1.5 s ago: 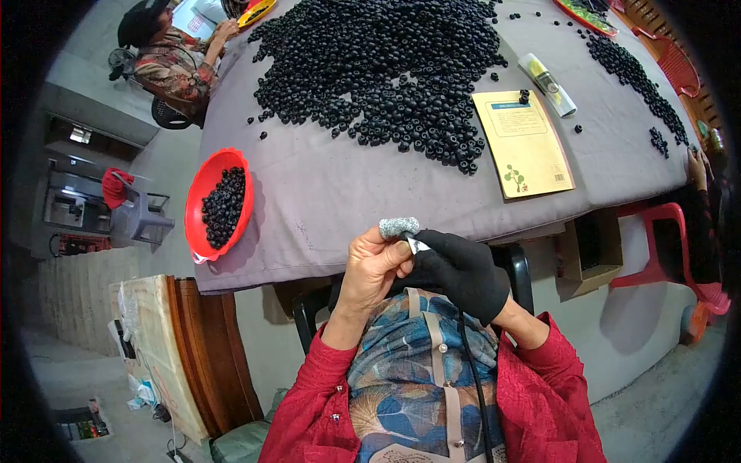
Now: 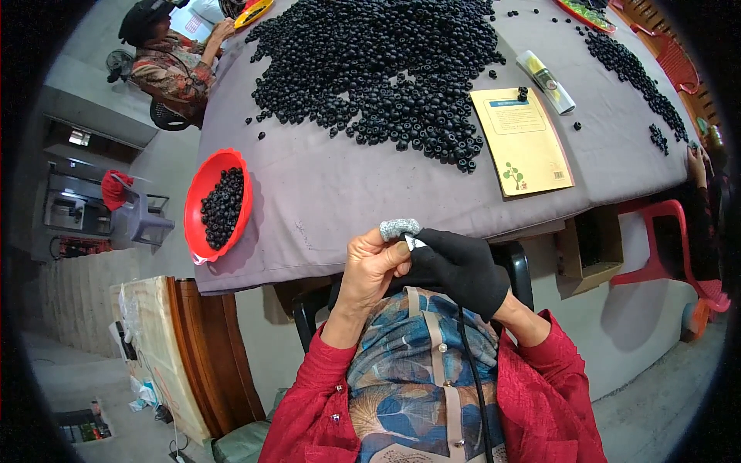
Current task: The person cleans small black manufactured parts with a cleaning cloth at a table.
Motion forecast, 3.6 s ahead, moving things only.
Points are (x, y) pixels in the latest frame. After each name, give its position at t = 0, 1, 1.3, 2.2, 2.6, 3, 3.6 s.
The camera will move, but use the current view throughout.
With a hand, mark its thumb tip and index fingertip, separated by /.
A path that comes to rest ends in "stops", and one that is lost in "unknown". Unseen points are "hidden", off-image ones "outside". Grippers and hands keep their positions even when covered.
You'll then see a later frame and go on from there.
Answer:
small metal trimming knife: (416, 243) (417, 233) (415, 243) (416, 237) (416, 238) (415, 240) (441, 237)

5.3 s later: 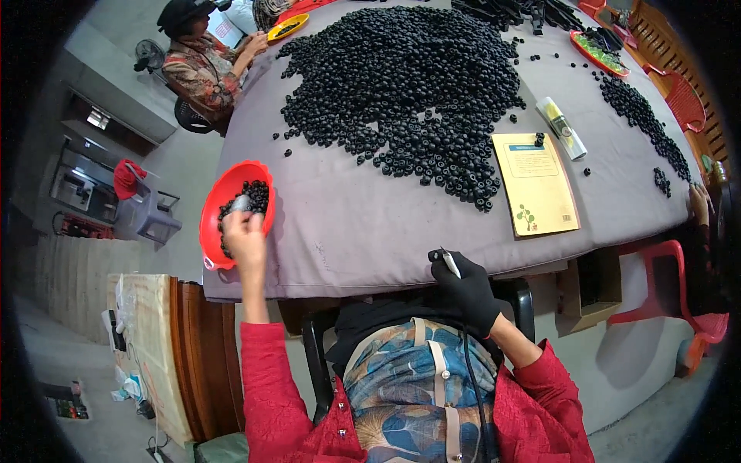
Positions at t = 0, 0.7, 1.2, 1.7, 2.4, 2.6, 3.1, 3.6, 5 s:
small metal trimming knife: (450, 263) (466, 254) (470, 252) (463, 253) (456, 257) (446, 272) (441, 280) (441, 277) (441, 272)
small black round part: hidden (424, 178) (435, 229) (443, 255) (427, 255) (425, 260) (427, 267) stops
left hand: (255, 215)/(249, 207) (430, 185)/(422, 175) (434, 230)/(439, 220) (442, 258)/(445, 258) (426, 259)/(430, 253) (422, 266)/(431, 254) (426, 273)/(434, 256) (427, 274)/(433, 256) (432, 273)/(440, 259)
right hand: (436, 268)/(435, 257) (452, 257)/(449, 247) (454, 254)/(451, 244) (447, 260)/(441, 252) (454, 269)/(452, 246) (444, 288)/(442, 263) (441, 297)/(439, 267) (441, 293)/(438, 267) (443, 289)/(438, 268)

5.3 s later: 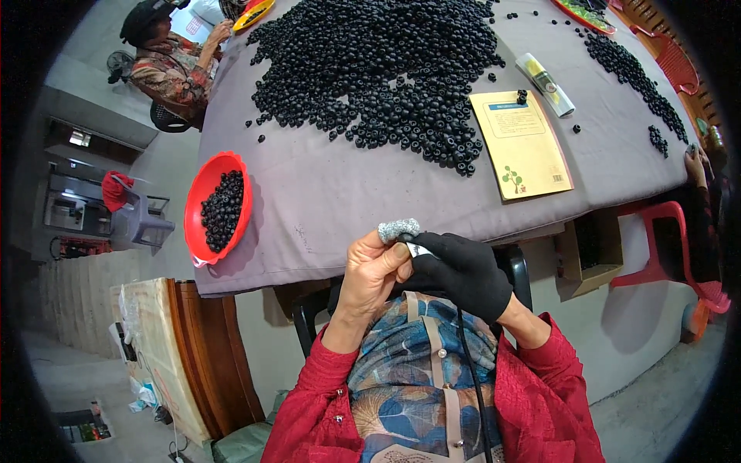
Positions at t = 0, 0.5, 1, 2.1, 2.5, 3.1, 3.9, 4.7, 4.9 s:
small metal trimming knife: (418, 250) (418, 247) (419, 241) (446, 218) (442, 219) (446, 216) (456, 224) stops
small black round part: (404, 238) (405, 240) (381, 232) hidden hidden hidden hidden hidden hidden
left hand: (405, 244)/(412, 225) (406, 244)/(413, 229) (380, 238)/(386, 221) (430, 159)/(428, 144) (430, 160)/(429, 148) (441, 182)/(440, 176) (436, 235)/(443, 232) (434, 245)/(438, 238) (431, 244)/(437, 234)
right hand: (423, 267)/(415, 237) (422, 264)/(415, 237) (423, 253)/(418, 242) (446, 232)/(444, 214) (443, 232)/(440, 216) (448, 227)/(443, 213) (439, 232)/(442, 211) (426, 261)/(432, 224) (435, 243)/(437, 214)

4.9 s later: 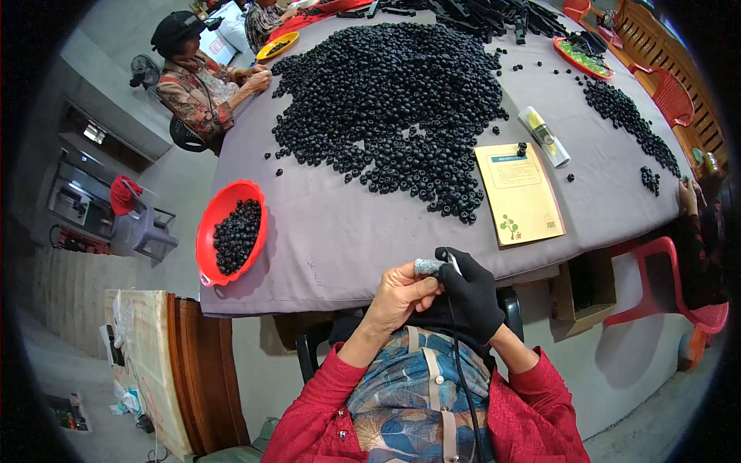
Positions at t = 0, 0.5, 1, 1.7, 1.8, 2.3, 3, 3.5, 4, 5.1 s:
small metal trimming knife: (453, 263) (431, 280) (430, 280) (428, 279) (428, 277) (427, 274) (427, 273) (424, 270) (424, 269) (442, 259)
left hand: (433, 282)/(439, 273) (416, 269)/(424, 256) (416, 272)/(422, 257) (415, 272)/(421, 258) (415, 271)/(421, 257) (417, 269)/(424, 256) (419, 271)/(426, 257) (417, 269)/(424, 257) (419, 270)/(426, 255) (423, 272)/(430, 268)
right hand: (437, 281)/(440, 256) (431, 295)/(432, 268) stops

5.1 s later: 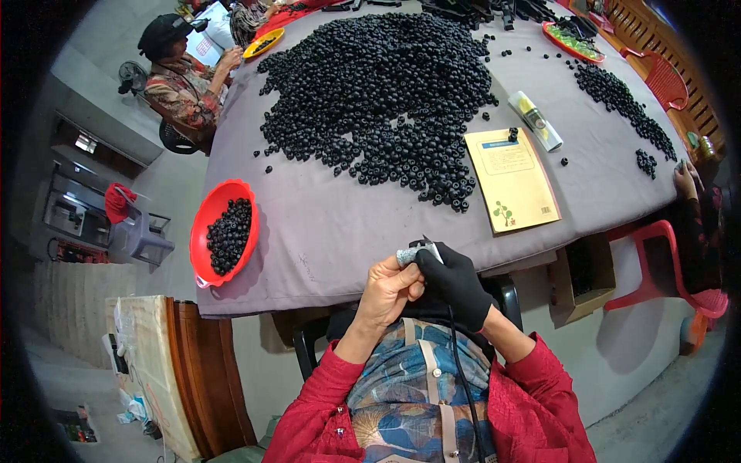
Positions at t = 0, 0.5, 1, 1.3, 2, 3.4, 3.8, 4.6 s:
small metal trimming knife: (434, 250) (438, 249) (438, 250) (451, 243) (468, 235) (439, 263) (438, 259) (417, 277)
small black round part: hidden hidden hidden hidden (441, 199) (422, 263) (413, 266) (404, 265)
left hand: (415, 263)/(423, 259) (265, 246)/(262, 237) (238, 233)/(221, 221) (376, 215)/(373, 207) (442, 204)/(434, 195) (419, 267)/(428, 259) (407, 264)/(419, 262) (401, 270)/(412, 257)
right hand: (419, 270)/(412, 259) (429, 255)/(423, 254) (428, 256)/(423, 255) (438, 246)/(431, 243) (455, 233)/(449, 232) (420, 272)/(412, 258) (423, 270)/(417, 257) (420, 292)/(417, 265)

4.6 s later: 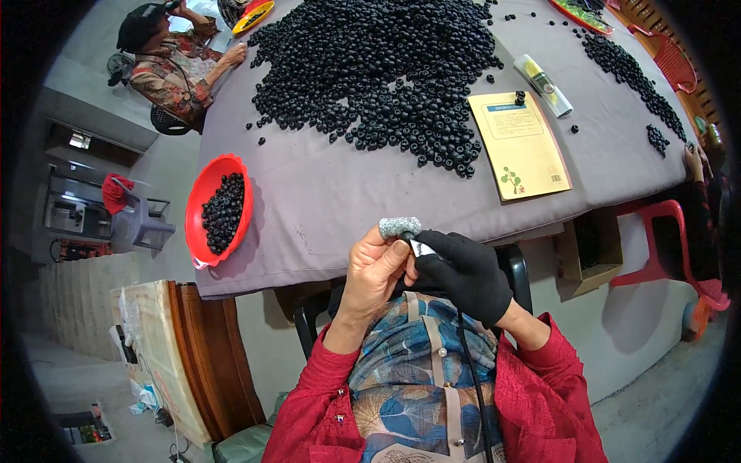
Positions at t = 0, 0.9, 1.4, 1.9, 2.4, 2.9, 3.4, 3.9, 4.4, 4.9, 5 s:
small metal trimming knife: (421, 249) (421, 247) (418, 247) (418, 247) (419, 244) (417, 250) (418, 246) (424, 239) (423, 235) (426, 233) (428, 233)
small black round part: (406, 236) (408, 239) (407, 238) (408, 240) (407, 241) (406, 237) (408, 238) (363, 224) hidden hidden hidden
left hand: (403, 241)/(415, 226) (405, 242)/(416, 229) (405, 242)/(416, 229) (407, 243)/(417, 232) (410, 245)/(419, 233) (403, 241)/(416, 230) (406, 242)/(418, 230) (358, 231)/(364, 216) (209, 217)/(207, 214) (411, 175)/(403, 167) (423, 168)/(411, 163)
right hand: (425, 265)/(421, 236) (426, 262)/(419, 240) (426, 262)/(419, 238) (426, 262)/(418, 239) (423, 258)/(415, 242) (425, 262)/(418, 237) (423, 260)/(416, 241) (428, 253)/(424, 235) (426, 246)/(422, 232) (431, 247)/(428, 233) (432, 250)/(429, 232)

